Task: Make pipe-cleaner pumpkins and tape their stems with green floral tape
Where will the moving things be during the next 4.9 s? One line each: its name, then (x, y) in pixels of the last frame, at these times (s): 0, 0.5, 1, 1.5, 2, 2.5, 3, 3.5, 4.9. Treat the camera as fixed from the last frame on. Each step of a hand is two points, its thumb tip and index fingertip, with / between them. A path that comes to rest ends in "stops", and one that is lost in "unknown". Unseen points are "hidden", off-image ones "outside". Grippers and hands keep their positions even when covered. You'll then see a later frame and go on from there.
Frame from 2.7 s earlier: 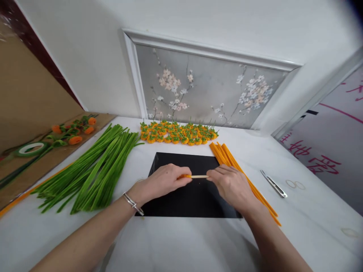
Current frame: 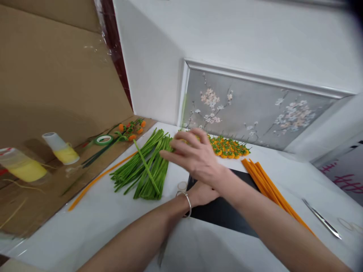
coiled orange pipe cleaner: hidden (221, 176) (224, 179) (221, 176) (227, 187) (229, 183) (231, 184) (230, 183) (233, 187)
green pipe cleaner: hidden (288, 191) (285, 193) (284, 192) (267, 194) (265, 190) (258, 190) (255, 188) (255, 193)
right hand: (175, 155)/(163, 154) (262, 185)/(254, 180) (261, 189)/(253, 184) (263, 190)/(256, 185) (252, 191)/(246, 189) (259, 190)/(252, 188) (253, 191)/(248, 187) (260, 191)/(253, 188) (258, 193)/(251, 193)

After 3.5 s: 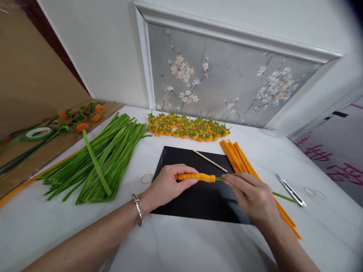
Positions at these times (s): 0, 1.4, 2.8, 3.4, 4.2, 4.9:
coiled orange pipe cleaner: (196, 177) (199, 181) (207, 184) (199, 180) (202, 184) (200, 188)
green pipe cleaner: (222, 180) (223, 184) (225, 183) (221, 183) (219, 185) (218, 188)
left hand: (197, 179)/(199, 175) (201, 187)/(203, 176) (199, 187)/(202, 178) (198, 183)/(203, 181) (200, 187)/(202, 185) (205, 197)/(208, 179)
right hand: (229, 181)/(222, 179) (226, 184)/(218, 185) (233, 183)/(226, 182) (228, 184)/(216, 179) (220, 185)/(213, 173) (212, 189)/(206, 184)

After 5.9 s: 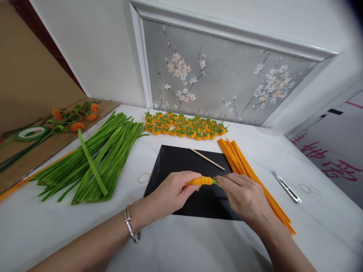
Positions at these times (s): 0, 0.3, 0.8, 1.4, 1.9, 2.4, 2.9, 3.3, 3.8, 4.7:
coiled orange pipe cleaner: (200, 181) (188, 185) (195, 190) (203, 173) (201, 165) (202, 166) (196, 159) (196, 161) (199, 164) (201, 169)
green pipe cleaner: (216, 181) (215, 181) (158, 227) (225, 173) (218, 180) (217, 183) (215, 171) (216, 172) (217, 171) (219, 173)
left hand: (198, 185)/(205, 184) (190, 163)/(206, 175) (203, 182)/(209, 190) (185, 184)/(197, 171) (198, 187)/(195, 167) (203, 183)/(196, 168) (196, 170)/(190, 161) (198, 173)/(192, 165) (204, 181)/(195, 173) (204, 181)/(202, 166)
right hand: (226, 181)/(215, 179) (228, 181)/(216, 178) (217, 185)/(208, 185) (231, 177)/(219, 166) (219, 191)/(208, 188) (222, 196)/(218, 194) (213, 191)/(207, 193) (212, 190)/(207, 192) (207, 189)/(205, 189) (206, 193)/(209, 193)

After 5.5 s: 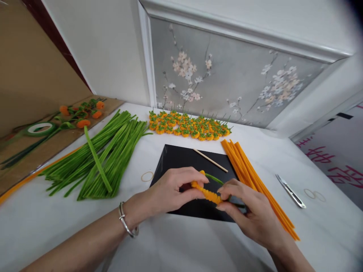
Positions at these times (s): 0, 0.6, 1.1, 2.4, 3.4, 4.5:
coiled orange pipe cleaner: (204, 191) (205, 187) (207, 187) (209, 192) (212, 189) (214, 190)
green pipe cleaner: (214, 178) (215, 177) (213, 180) (214, 175) (228, 195) (228, 198)
left hand: (204, 196)/(209, 186) (206, 193)/(208, 183) (206, 191)/(204, 181) (202, 192)/(207, 183) (204, 192)/(207, 189) (203, 186)/(210, 189)
right hand: (220, 205)/(219, 198) (218, 200)/(216, 192) (227, 193)/(224, 193) (234, 197)/(224, 195) (232, 193)/(225, 192) (231, 190)/(225, 193)

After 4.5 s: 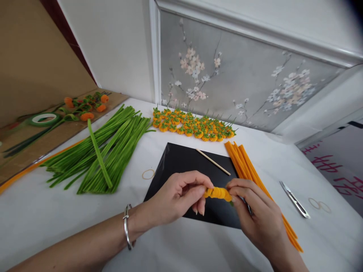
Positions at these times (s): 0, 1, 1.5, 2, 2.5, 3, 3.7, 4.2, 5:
green pipe cleaner: (231, 202) (230, 202) (228, 202) (228, 202) (227, 205) (231, 206) (216, 199) (218, 184) (218, 184)
left hand: (206, 189)/(214, 192) (207, 195)/(211, 194) (203, 191)/(210, 192) (205, 193)/(209, 190) (206, 191)/(206, 188) (209, 192)/(211, 189) (204, 189)/(211, 191) (206, 191)/(214, 188) (207, 193)/(215, 189)
right hand: (235, 194)/(228, 197) (235, 196)/(228, 197) (233, 198)/(224, 197) (233, 197)/(227, 200) (231, 202)/(225, 203) (232, 198)/(228, 200) (231, 198)/(228, 200) (235, 196)/(226, 195) (232, 197)/(225, 189)

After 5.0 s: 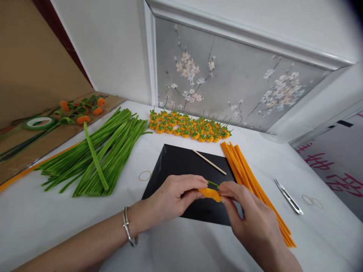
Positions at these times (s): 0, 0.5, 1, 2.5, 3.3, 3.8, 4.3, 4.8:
coiled orange pipe cleaner: (210, 193) (205, 174) (205, 195) (202, 197) (199, 191) (195, 194) (191, 198) (195, 195)
green pipe cleaner: (213, 184) (219, 174) (202, 207) (192, 204) (211, 186) (208, 190) (211, 191) (216, 195)
left hand: (202, 192)/(210, 189) (206, 182)/(210, 178) (206, 196)/(211, 186) (203, 176)/(210, 194) (207, 201)/(209, 182) (210, 209)/(211, 191) (192, 205)/(203, 208) (196, 202)/(207, 197)
right hand: (226, 196)/(220, 188) (221, 201)/(210, 185) (219, 190)/(216, 189) (211, 192)/(207, 199) (219, 191)/(217, 198) (215, 193)/(211, 199) (221, 191)/(219, 198) (227, 195)/(226, 204)

